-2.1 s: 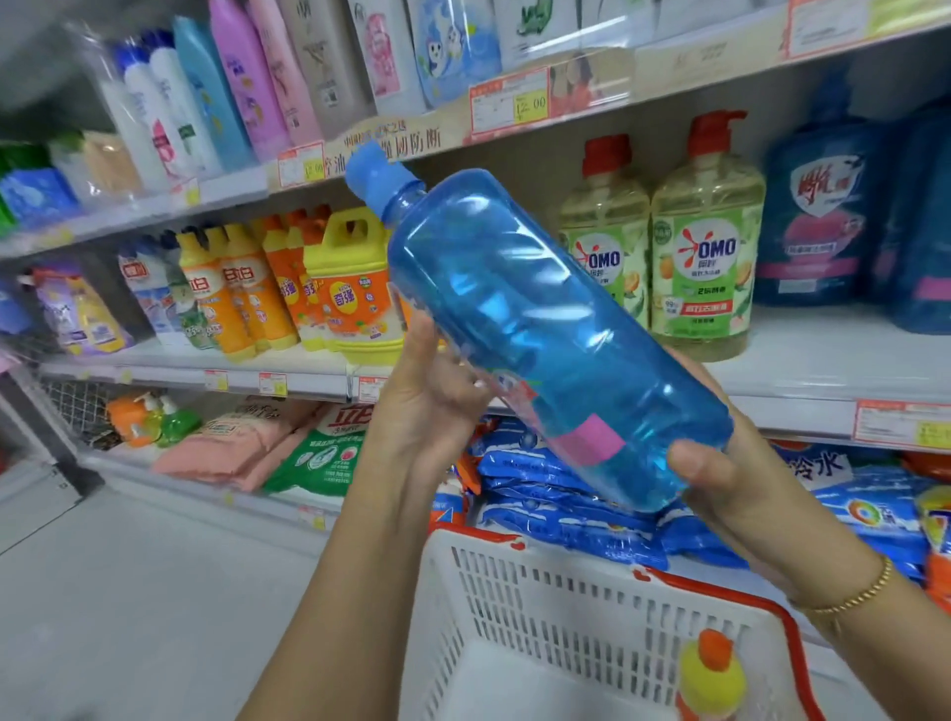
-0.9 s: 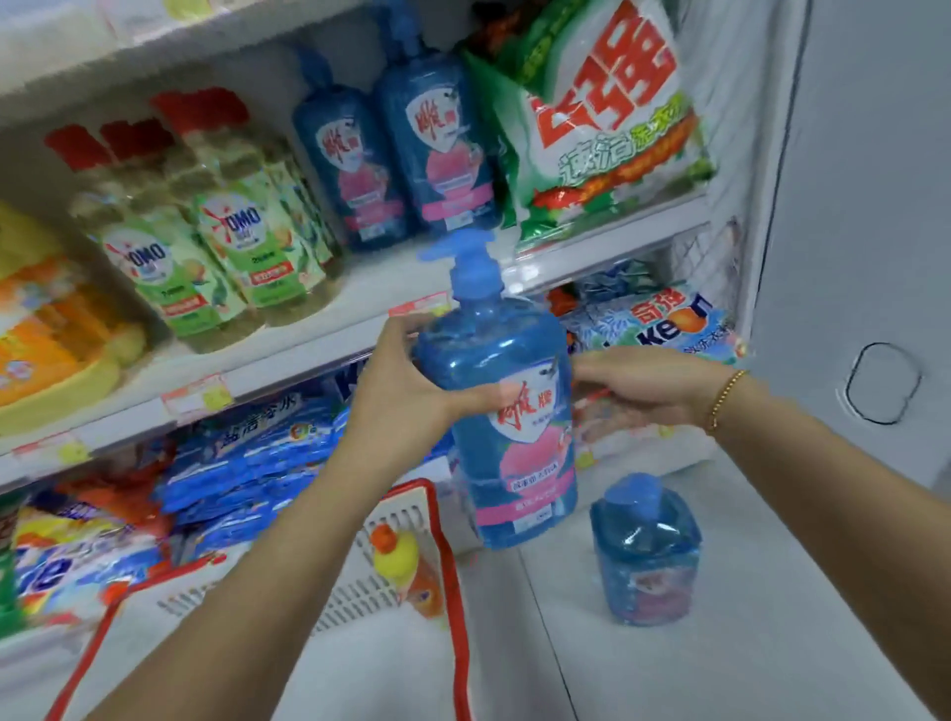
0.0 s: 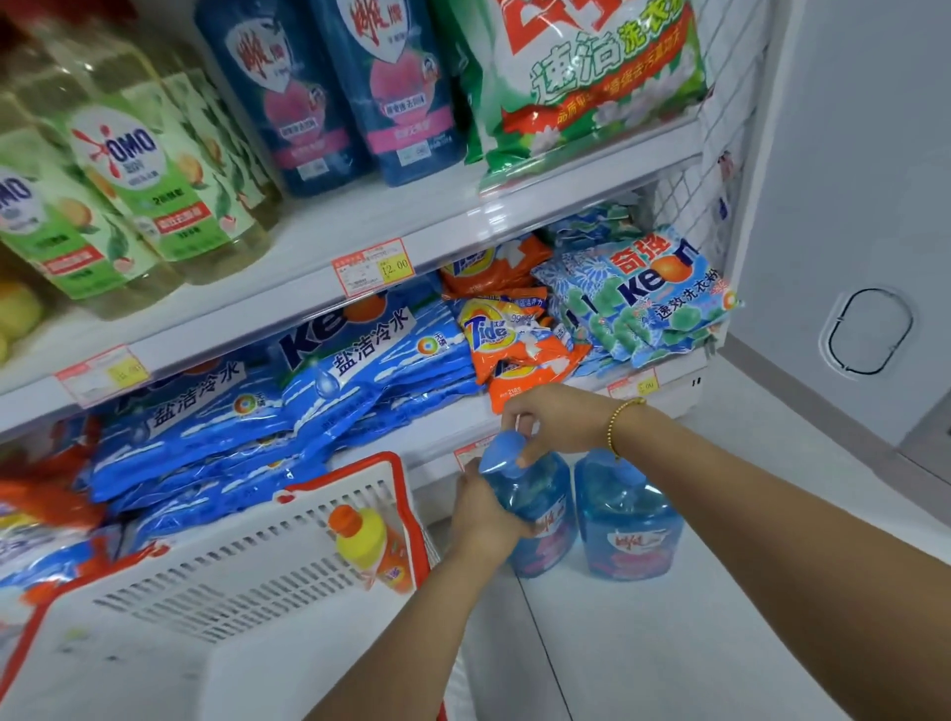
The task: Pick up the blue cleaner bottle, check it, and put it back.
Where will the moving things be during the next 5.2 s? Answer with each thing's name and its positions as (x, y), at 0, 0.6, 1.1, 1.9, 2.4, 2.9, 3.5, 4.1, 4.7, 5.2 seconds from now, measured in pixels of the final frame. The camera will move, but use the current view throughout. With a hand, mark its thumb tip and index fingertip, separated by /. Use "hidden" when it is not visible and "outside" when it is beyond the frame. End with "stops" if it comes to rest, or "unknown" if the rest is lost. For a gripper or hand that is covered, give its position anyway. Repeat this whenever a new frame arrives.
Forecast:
blue pump cleaner bottle: (532, 505) (525, 485) stops
blue pump cleaner bottle: (389, 74) (389, 74) (387, 59) (329, 85) (218, 277) outside outside outside outside outside
left hand: (548, 526)/(511, 472) (369, 133)/(368, 137) (401, 106)/(382, 85) (334, 69)/(338, 96) (206, 419)/(91, 283) outside outside outside outside outside
right hand: (517, 465)/(507, 436) (428, 178)/(443, 174) (436, 203)/(441, 206) (438, 99)/(475, 85) (188, 372)/(161, 297) outside outside outside outside outside

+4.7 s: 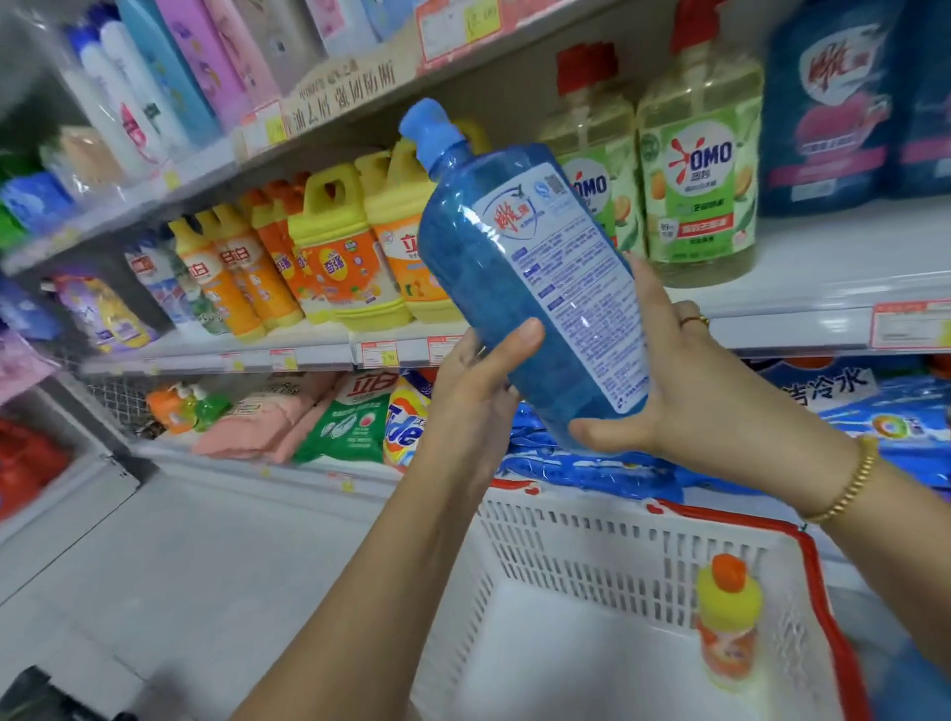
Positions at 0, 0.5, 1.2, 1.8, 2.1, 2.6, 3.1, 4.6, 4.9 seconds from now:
blue pump cleaner bottle: (542, 290) (614, 447) outside outside outside outside stops
blue pump cleaner bottle: (832, 104) (832, 104) (832, 104) (832, 104) (832, 104) (832, 104) (835, 90) outside outside
left hand: (550, 329)/(541, 303) (493, 296)/(531, 356) outside outside outside outside (902, 140)/(869, 142) outside outside
right hand: (562, 435)/(621, 240) (676, 411)/(600, 458) outside outside outside outside outside outside outside

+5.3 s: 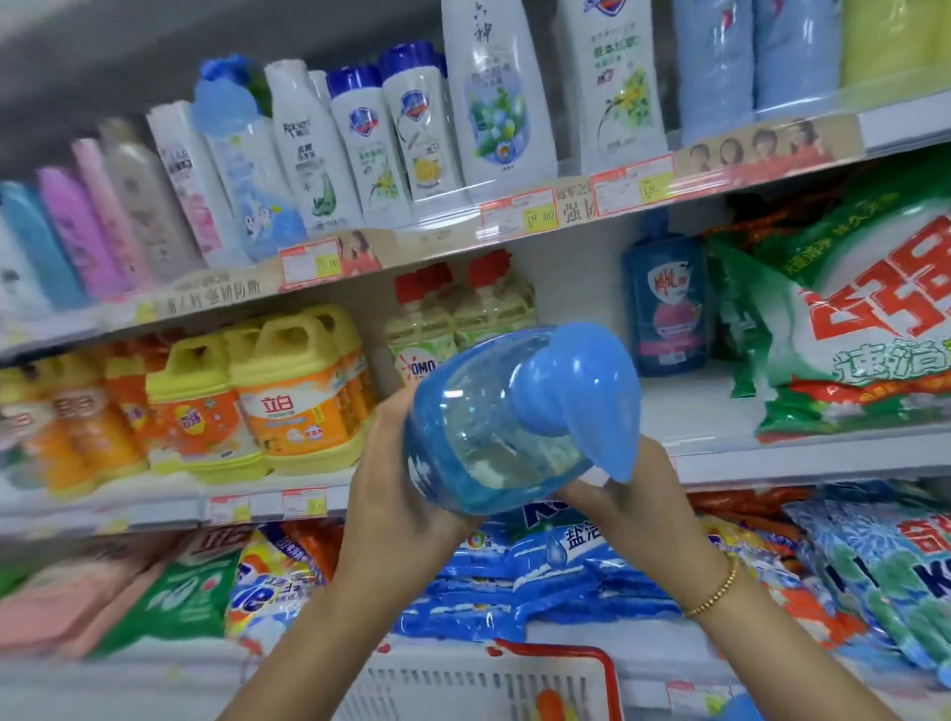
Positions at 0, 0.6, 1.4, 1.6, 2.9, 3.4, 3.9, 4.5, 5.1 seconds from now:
blue pump cleaner bottle: (505, 424) (363, 476) (368, 452) (349, 463) (381, 505) (518, 395) (597, 337) (616, 328) (582, 311)
left hand: (523, 482)/(455, 373) (397, 484)/(349, 457) (313, 490)/(347, 452) (280, 488)/(315, 451) (291, 437)/(357, 459) (460, 345)/(467, 358) (641, 337)/(547, 280) (644, 322)/(591, 287) (623, 284)/(541, 287)
right hand: (532, 474)/(534, 417) (401, 620)/(445, 481) (430, 500)/(383, 481) (447, 490)/(404, 467) (441, 489)/(428, 488) (654, 401)/(605, 413) (710, 427)/(703, 430) (689, 415)/(713, 427) (683, 392)/(695, 385)

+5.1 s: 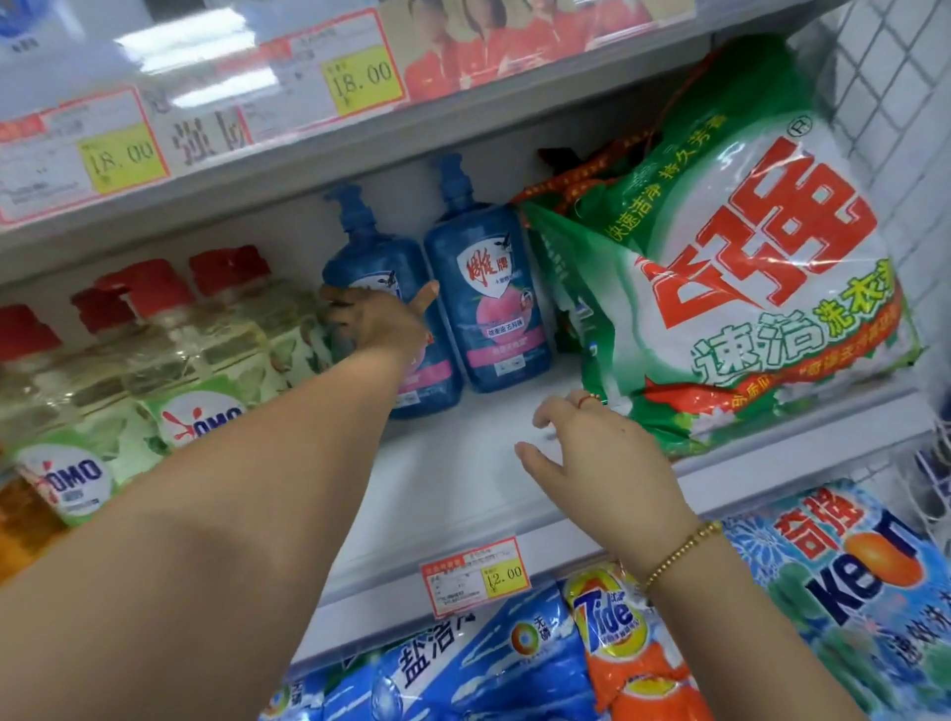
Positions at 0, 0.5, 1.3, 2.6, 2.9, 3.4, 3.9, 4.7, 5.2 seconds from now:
blue pump cleaner bottle: (487, 293) (489, 294) (491, 304) (227, 606) outside outside outside outside hidden
left hand: (431, 276)/(323, 294) (426, 308)/(332, 293) (442, 356)/(349, 328) outside/(156, 606) unknown
right hand: (515, 428)/(532, 410) (469, 315)/(489, 305) (469, 335)/(528, 286) outside/(207, 592) outside unknown

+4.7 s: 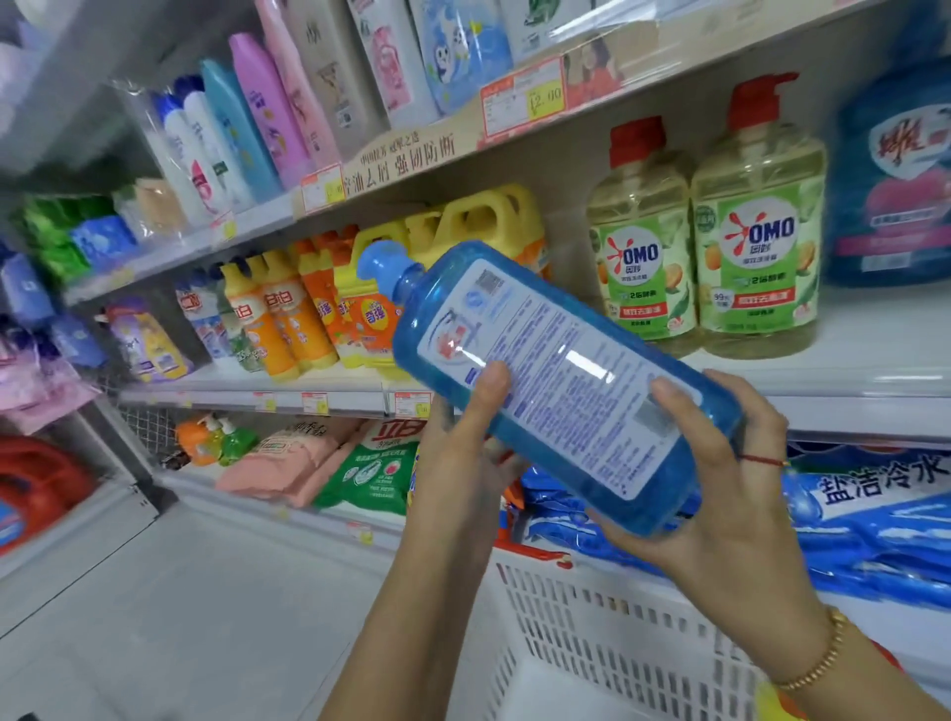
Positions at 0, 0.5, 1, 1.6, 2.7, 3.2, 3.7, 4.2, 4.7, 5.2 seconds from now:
blue pump cleaner bottle: (896, 171) (896, 171) (896, 171) (896, 171) (896, 171) (884, 179) (901, 173) (936, 196) stops
blue pump cleaner bottle: (565, 387) (587, 406) (588, 396) outside outside outside outside outside stops
left hand: (512, 375)/(500, 351) (489, 401)/(527, 360) (486, 360)/(552, 356) outside/(945, 119) outside (930, 226)/(830, 198) (881, 240)/(822, 205) outside outside outside
right hand: (591, 514)/(650, 379) (858, 498)/(652, 439) (930, 415)/(674, 465) outside outside outside outside outside outside outside

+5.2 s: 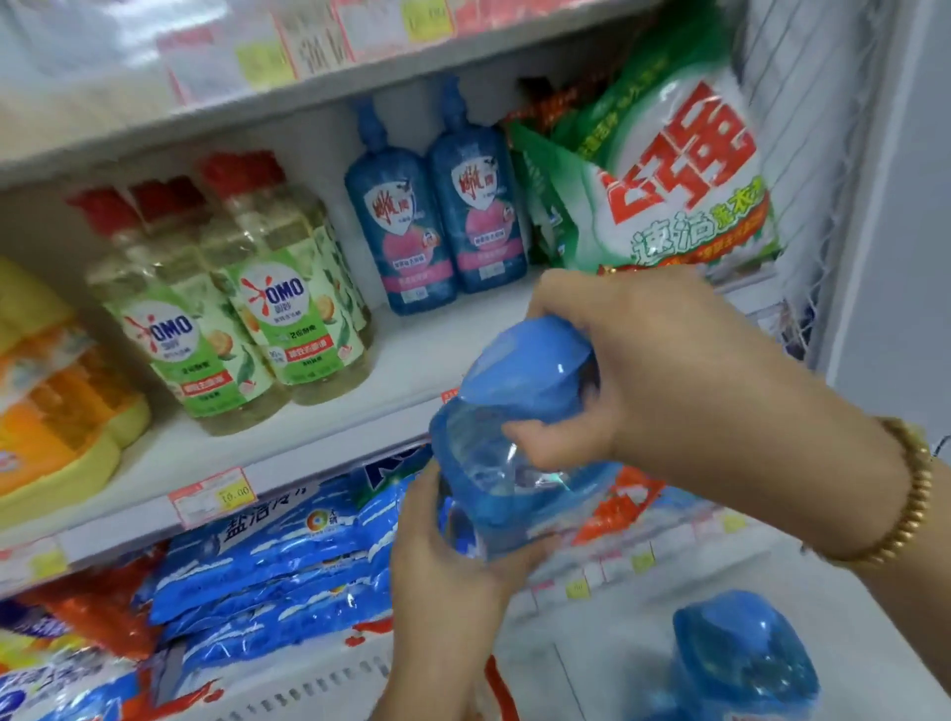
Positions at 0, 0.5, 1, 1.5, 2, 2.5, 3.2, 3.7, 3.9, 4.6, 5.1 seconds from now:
blue pump cleaner bottle: (520, 453) (437, 240) (414, 249) (406, 241) (404, 242) (404, 242) (404, 242) (404, 242) (404, 242) (398, 235) (380, 239)
blue pump cleaner bottle: (743, 662) hidden hidden hidden (747, 682) (710, 637) (505, 203) (505, 223) (490, 226) (485, 216) (469, 214)
left hand: (566, 547)/(491, 461) (461, 309)/(403, 246) (422, 261)/(389, 243) (417, 276)/(381, 259) (705, 702)/(689, 618) (722, 719)/(659, 586) (538, 295)/(482, 200) (526, 264)/(496, 235) (469, 250)/(437, 227) (442, 271)/(350, 226) (549, 605)/(552, 626)
right hand: (500, 439)/(549, 361) (478, 236)/(477, 158) (527, 350)/(553, 356) (545, 335)/(549, 321) (745, 681)/(718, 604) (679, 594)/(698, 562) (481, 199)/(508, 107) (458, 121)/(492, 120) (456, 171)/(510, 117) (485, 227)/(507, 125) (563, 529)/(589, 524)

